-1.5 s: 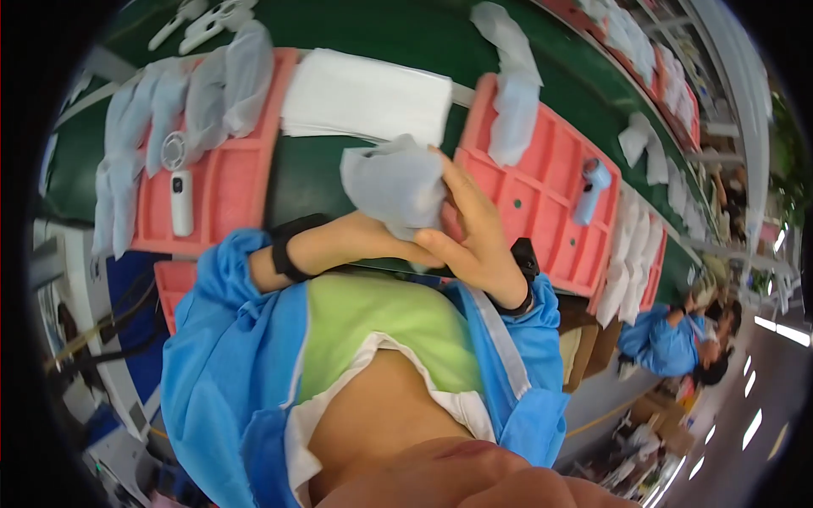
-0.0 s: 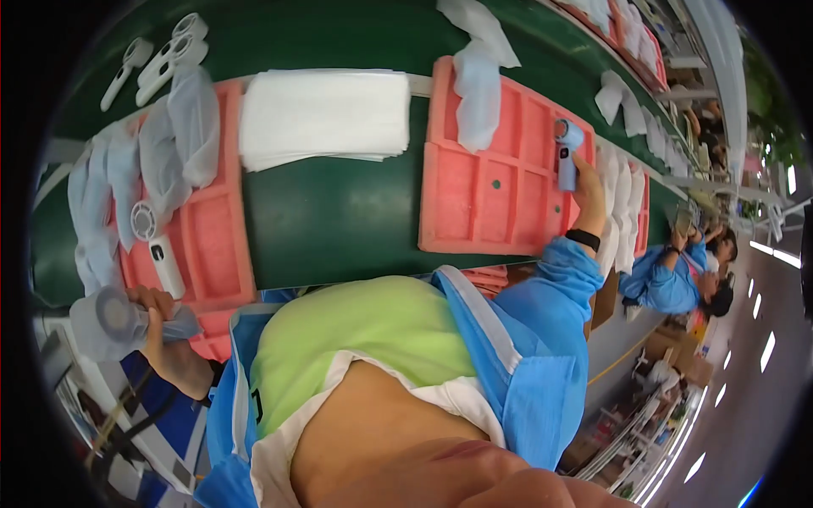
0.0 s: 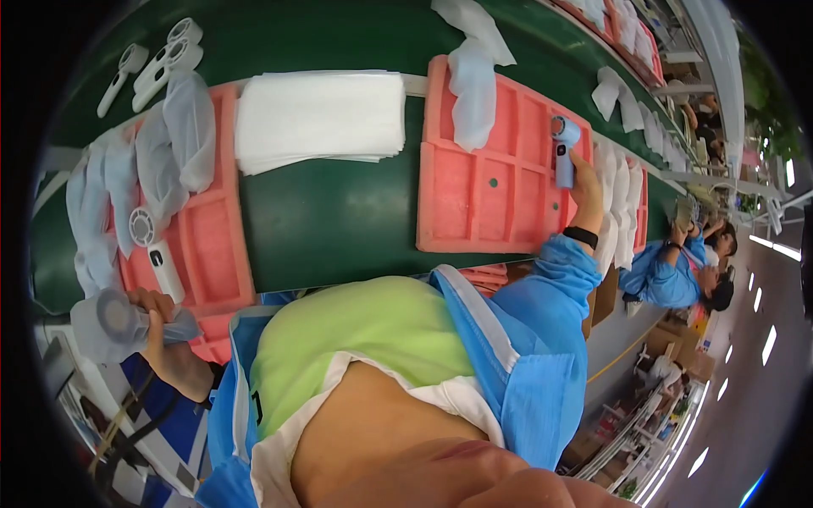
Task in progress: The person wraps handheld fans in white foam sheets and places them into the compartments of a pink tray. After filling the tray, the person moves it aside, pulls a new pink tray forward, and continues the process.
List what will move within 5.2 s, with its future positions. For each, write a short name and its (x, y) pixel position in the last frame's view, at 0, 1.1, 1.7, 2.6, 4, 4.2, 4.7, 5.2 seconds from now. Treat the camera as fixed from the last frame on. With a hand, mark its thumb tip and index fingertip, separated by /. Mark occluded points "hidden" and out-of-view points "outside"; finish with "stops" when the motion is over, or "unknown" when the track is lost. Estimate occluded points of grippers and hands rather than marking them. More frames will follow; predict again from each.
foam-wrapped gray fan: (127, 325) (132, 305) (127, 305) (132, 343) (197, 352) (200, 358) (189, 369) (189, 369)
light blue handheld fan: (564, 150) (568, 155) (595, 140) hidden hidden hidden hidden hidden
pair of foam-wrapped gray fans: (175, 142) (175, 142) (175, 142) (175, 142) (175, 142) (175, 142) (176, 132) (176, 119)
left hand: (155, 310)/(138, 292) (161, 292)/(144, 272) (157, 292)/(140, 274) (148, 329)/(131, 317) (197, 343)/(192, 344) (202, 345)/(196, 350) (199, 160)/(173, 152) (206, 134)/(181, 138)
right hand: (573, 150)/(563, 150) (562, 155)/(558, 155) (586, 155)/(580, 137) unknown

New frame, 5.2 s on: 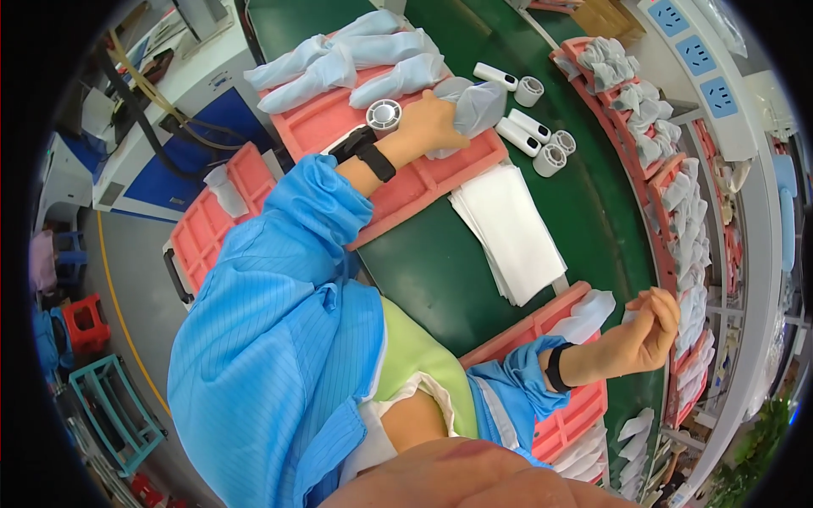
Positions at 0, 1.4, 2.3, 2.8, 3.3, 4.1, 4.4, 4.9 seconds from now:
pair of foam-wrapped gray fans: (465, 112) (209, 211) (207, 202) hidden hidden hidden hidden hidden
white handheld fan: (365, 130) (365, 130) (363, 143) (456, 143) (587, 263) (587, 381) (578, 384) (575, 377)
left hand: (461, 144)/(447, 120) (219, 211)/(201, 216) (357, 157)/(363, 126) (442, 156)/(461, 127) (567, 283)/(601, 251) (523, 277)/(528, 264) (526, 288)/(532, 275) (530, 288)/(531, 279)
right hand: (650, 298)/(650, 293) (674, 319)/(676, 306) (687, 411)/(693, 403) (686, 411)/(691, 405) (575, 253)/(589, 239) (577, 377)/(587, 370) (569, 384)/(578, 379) (586, 364)/(611, 359)

